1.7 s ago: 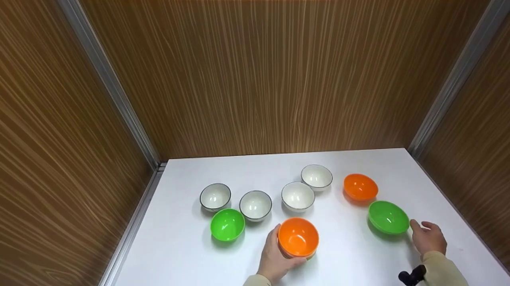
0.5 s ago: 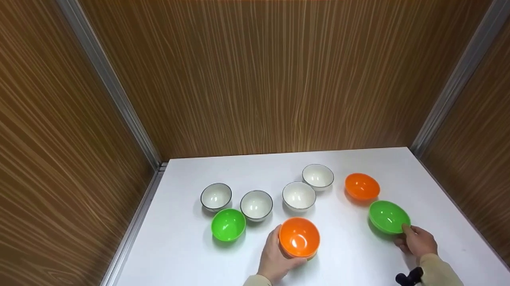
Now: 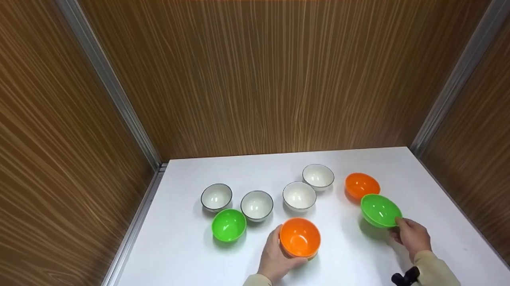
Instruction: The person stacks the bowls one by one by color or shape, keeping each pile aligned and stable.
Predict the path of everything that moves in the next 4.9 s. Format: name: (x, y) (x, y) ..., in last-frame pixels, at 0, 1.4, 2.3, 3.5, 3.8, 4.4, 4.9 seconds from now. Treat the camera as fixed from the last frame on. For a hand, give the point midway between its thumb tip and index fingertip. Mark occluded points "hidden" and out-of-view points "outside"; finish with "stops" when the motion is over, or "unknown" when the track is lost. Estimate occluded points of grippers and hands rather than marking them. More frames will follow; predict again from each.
green plastic bowl: (381, 211) (305, 234) (301, 234) stops
right hand: (400, 216) (325, 221) (319, 221) (318, 222) (318, 222) (324, 219) (371, 204)

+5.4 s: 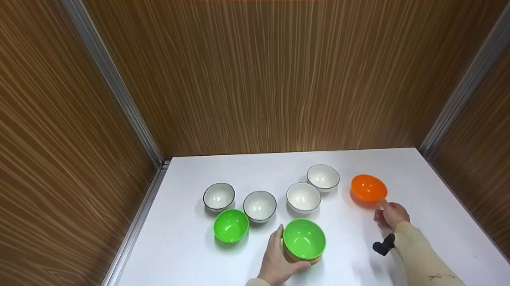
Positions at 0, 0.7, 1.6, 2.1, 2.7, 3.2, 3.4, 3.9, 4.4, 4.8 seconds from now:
orange plastic bowl: (369, 189) (367, 189) (358, 198) (344, 209) (339, 218) (336, 212) (330, 213) (315, 222) (307, 229) (308, 233)
left hand: (299, 239) (297, 238) (299, 238) (301, 238) (301, 238) (297, 231) (299, 227) (301, 227) (301, 229) (302, 233)
right hand: (388, 200) (375, 196) (369, 205) (359, 215) (354, 224) (349, 220) (344, 219) (332, 224) (326, 224) (322, 233)

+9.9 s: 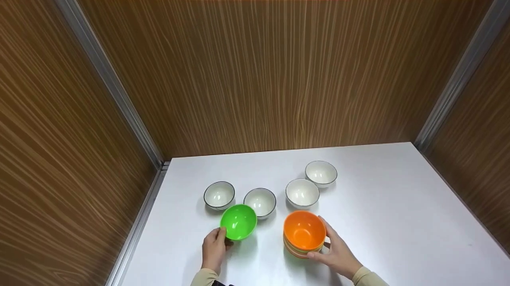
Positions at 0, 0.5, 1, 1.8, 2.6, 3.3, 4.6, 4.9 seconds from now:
green plastic bowl: (238, 222) (259, 219) (286, 220) (303, 225) stops
left hand: (230, 224) (248, 218) (273, 216) (289, 218) (289, 213) (300, 223) (300, 226) (298, 227)

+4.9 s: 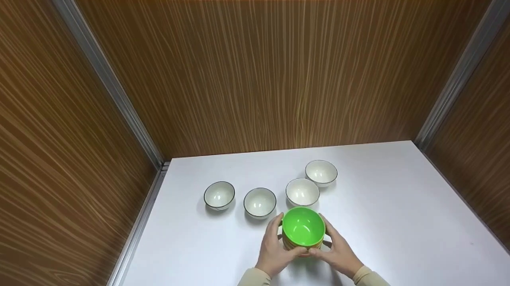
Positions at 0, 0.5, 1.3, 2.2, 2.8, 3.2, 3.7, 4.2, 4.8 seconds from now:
green plastic bowl: (304, 226) (303, 227) (320, 217) (343, 202) (351, 191) (353, 187) stops
stack of orange and green bowls: (304, 254) (302, 253) (317, 241) (339, 225) (347, 212) stops
left hand: (298, 226) (284, 229) (302, 225) (326, 218) (324, 228) (306, 239) (275, 253) (277, 259) (277, 258)
right hand: (317, 227) (317, 238) (334, 231) (337, 225) (346, 212) (355, 214) (361, 231) (358, 234) (340, 234)

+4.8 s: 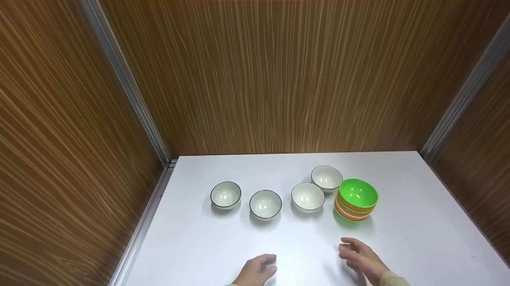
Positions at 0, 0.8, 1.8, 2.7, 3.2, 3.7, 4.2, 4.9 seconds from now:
white ceramic bowl: (308, 198) (308, 198) (308, 198) (305, 224) (302, 245) (299, 253) stops
left hand: (281, 260) (280, 254) (282, 253) (283, 248) (295, 246) (300, 250) (299, 249) (285, 248)
right hand: (344, 239) (327, 206) (324, 204) (327, 224) (324, 246) (318, 254) (318, 249) (321, 193)

